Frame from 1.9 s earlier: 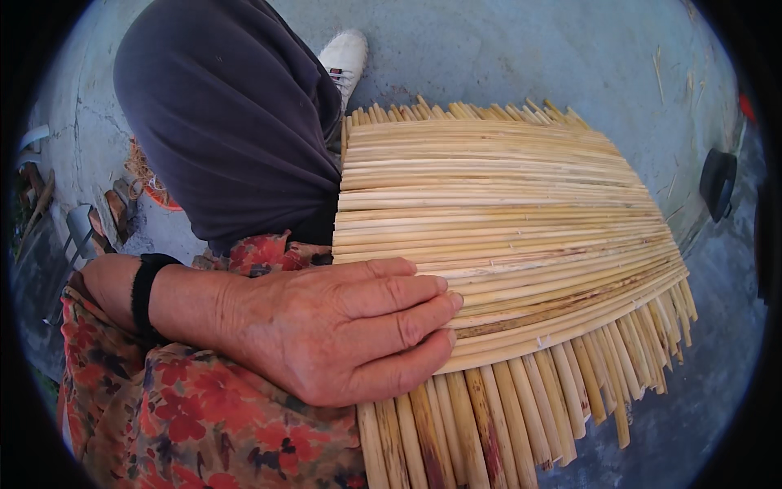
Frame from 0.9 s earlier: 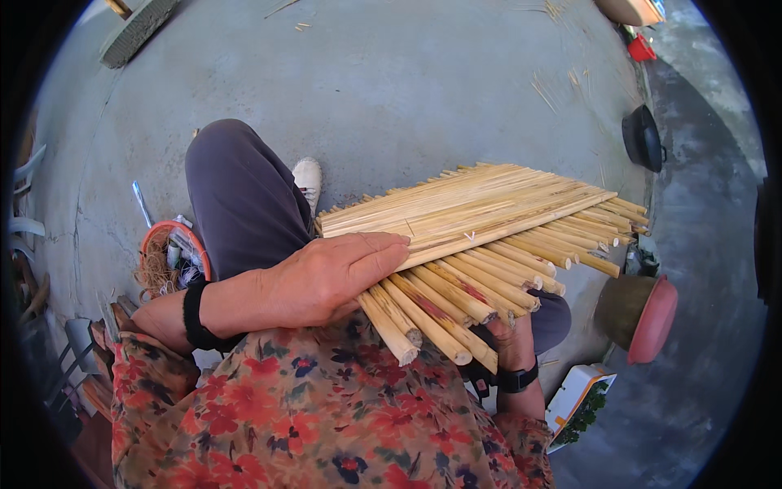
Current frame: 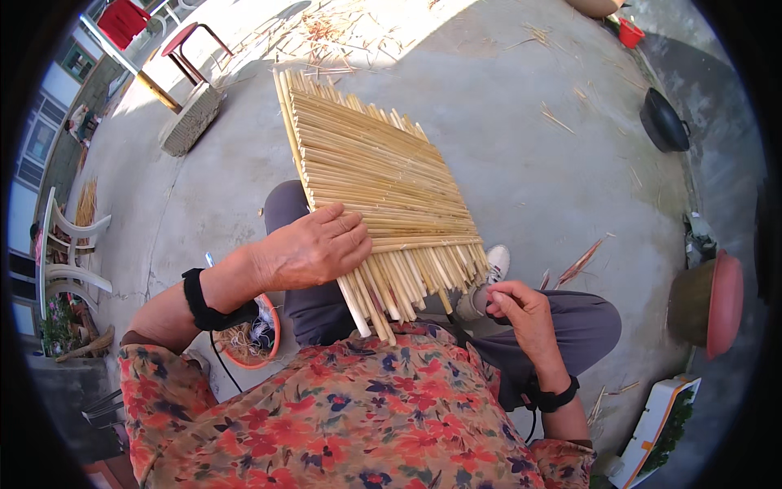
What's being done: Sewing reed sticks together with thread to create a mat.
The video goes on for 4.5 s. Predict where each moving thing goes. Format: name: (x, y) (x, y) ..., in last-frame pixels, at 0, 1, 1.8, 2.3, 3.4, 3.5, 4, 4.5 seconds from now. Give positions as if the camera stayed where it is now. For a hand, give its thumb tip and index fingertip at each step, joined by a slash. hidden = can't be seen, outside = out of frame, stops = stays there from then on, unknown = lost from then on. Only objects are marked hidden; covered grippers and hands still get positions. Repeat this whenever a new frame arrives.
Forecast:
reed stick mat: (385, 196) (356, 204) (387, 179) (382, 167) (404, 156) (404, 158) (413, 161) (405, 173)
sewing needle with thread: hidden (348, 240) (373, 215) (388, 195) (410, 192) (404, 196) (399, 231) (385, 234)
left hand: (342, 259)/(361, 240) (307, 226)/(326, 238) (343, 204)/(350, 203) (338, 200)/(346, 195) (367, 221)/(360, 206) (364, 223)/(356, 207) (359, 223)/(357, 205) (353, 223)/(349, 203)
right hand: (494, 287)/(489, 283) (363, 240)/(363, 238) (388, 220)/(389, 216) (405, 170)/(395, 179) (414, 196)/(404, 204) (412, 198)/(401, 207) (413, 211)/(409, 211) (404, 242)/(400, 231)

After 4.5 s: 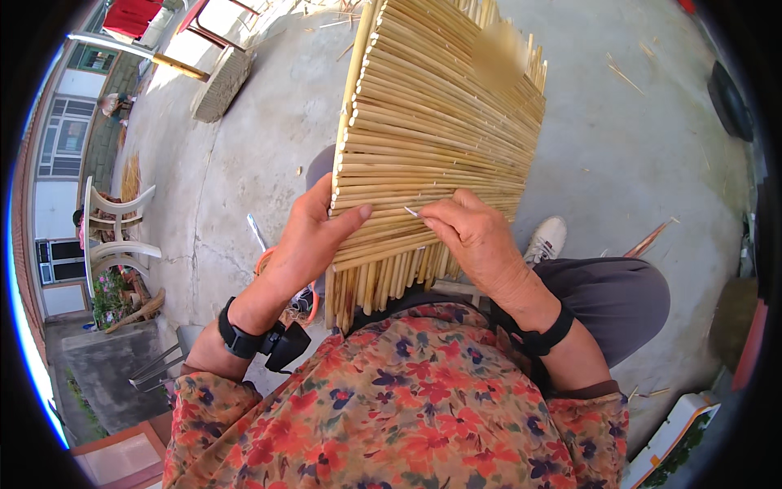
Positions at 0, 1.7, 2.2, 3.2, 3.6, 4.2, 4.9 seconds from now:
reed stick mat: (434, 141) (428, 148) (436, 140) (548, 265) (528, 270) (507, 266) (499, 265)
sewing needle with thread: (412, 213) (414, 224) (422, 226) hidden hidden hidden hidden
left hand: (368, 206)/(367, 178) (368, 223)/(365, 187) (377, 229)/(376, 198) (441, 323)/(474, 283) (432, 335)/(453, 302) (430, 328)/(444, 304) (428, 330)/(444, 308)
right hand: (434, 223)/(429, 210) (431, 229)/(418, 219) (439, 233)/(433, 226) unknown

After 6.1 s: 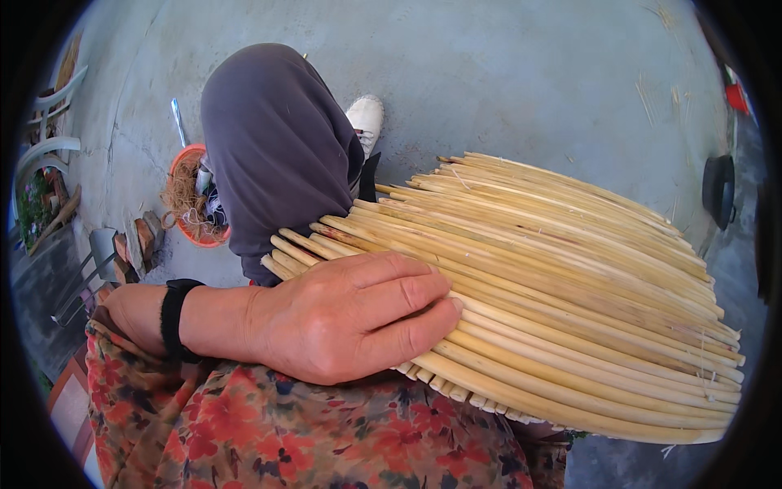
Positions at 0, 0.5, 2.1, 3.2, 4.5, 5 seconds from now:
reed stick mat: (532, 293) (528, 269) (484, 210) (474, 211) (509, 231) (525, 238)
sewing needle with thread: hidden hidden (449, 205) hidden (451, 241) (447, 235)
left hand: (416, 330)/(445, 301) (375, 305)/(424, 265) (400, 258)/(422, 238) (412, 322)/(441, 287) (445, 253)/(458, 236) (439, 221)/(452, 211)

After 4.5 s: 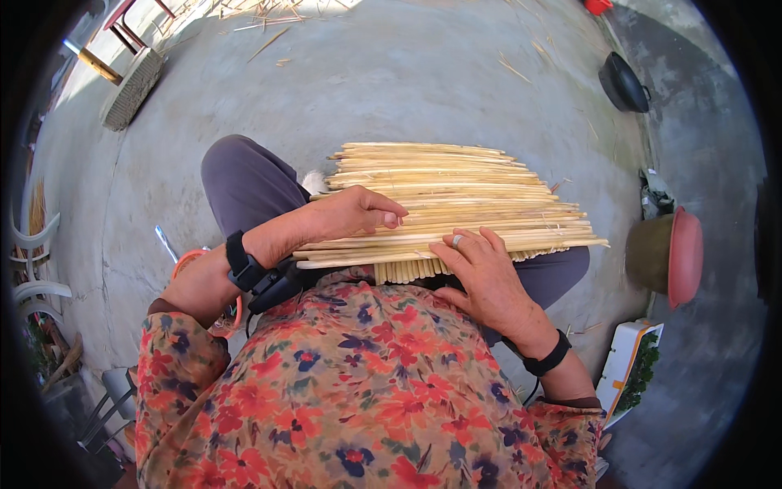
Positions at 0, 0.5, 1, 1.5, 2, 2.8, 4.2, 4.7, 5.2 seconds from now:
reed stick mat: (446, 205) (464, 202) stops
sewing needle with thread: (398, 219) (396, 219) (393, 220) (391, 220) (395, 205) (407, 226) (368, 235) (349, 238) (344, 227)
blue-handled scissors: hidden hidden hidden hidden (588, 270) (437, 238) (613, 242) (555, 273) (522, 287)
left hand: (396, 225)/(403, 217) (386, 214)/(392, 205) (376, 206)/(378, 193) (387, 208)/(385, 202) (395, 210)/(400, 207) (410, 220)/(410, 223) (367, 236)/(365, 240) (361, 245)/(355, 247) (350, 233)/(343, 232)
right hand: (446, 283)/(441, 242) (560, 301)/(562, 292) (470, 302)/(484, 296) (481, 299)/(484, 297) (584, 311)/(571, 282) (475, 276)/(457, 304) (604, 267)/(603, 254) (495, 303)/(496, 306) (478, 298)/(481, 296)

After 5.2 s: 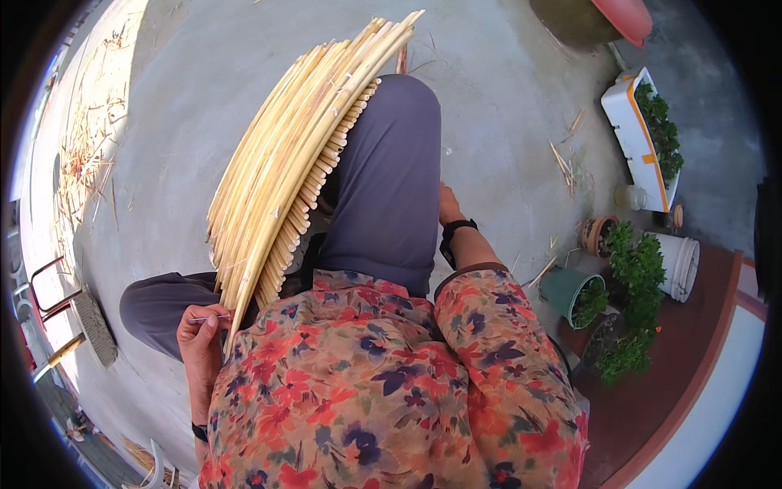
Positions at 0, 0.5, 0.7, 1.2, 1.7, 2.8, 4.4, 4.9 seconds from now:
reed stick mat: (287, 165) (287, 165) (287, 165) (287, 165) (287, 165) (256, 214) (253, 204) (253, 204)
sewing needle with thread: (208, 319) (205, 324) (211, 322) (212, 313) (212, 343) (207, 348) (176, 348) (176, 364)
blue-handled scissors: (412, 181) (428, 187) (439, 199) (439, 199) hidden hidden hidden hidden
left hand: (213, 319)/(213, 320) (212, 320)/(210, 320) (212, 318)/(212, 318) (217, 313)/(217, 314) (214, 338)/(218, 339) (208, 347)/(212, 346) (179, 349)/(179, 345) (178, 362)/(181, 362)
right hand: (431, 192)/(434, 187) (418, 204)/(424, 188) (440, 170)/(443, 159) outside (141, 4)/(153, 5) (289, 268)/(213, 259) (268, 160)/(249, 121) (720, 194)/(719, 191)

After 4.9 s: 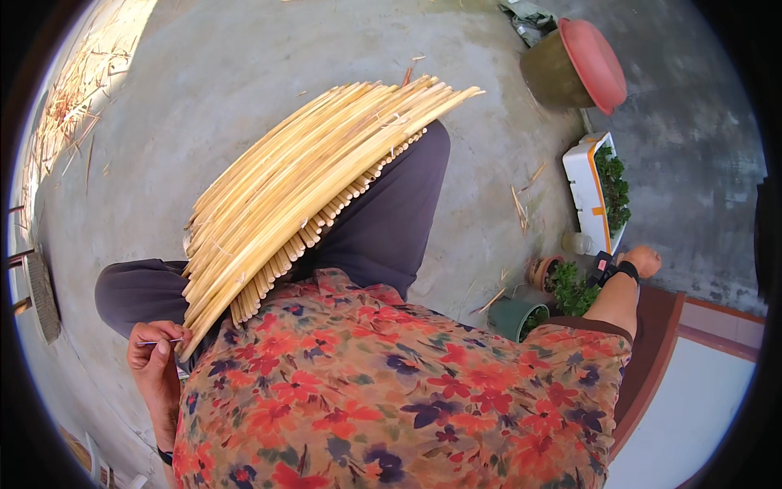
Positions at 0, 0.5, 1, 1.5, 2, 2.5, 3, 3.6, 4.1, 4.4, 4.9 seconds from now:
reed stick mat: (305, 189) (305, 189) (239, 227) (248, 221) (232, 274) stops
sewing needle with thread: (159, 342) (175, 351) (185, 314) (160, 301) (168, 287) (178, 268) (180, 228) (147, 227) (161, 233) (161, 237) (172, 245)
left hand: (164, 340)/(163, 340) (187, 336)/(185, 337) (190, 308)/(192, 308) (170, 298)/(173, 299) (168, 282)/(176, 276) (168, 305)/(163, 293) (159, 353)/(157, 343) (158, 290)/(167, 271) (167, 281)/(178, 272) (167, 283)/(179, 272) (173, 286)/(181, 275)

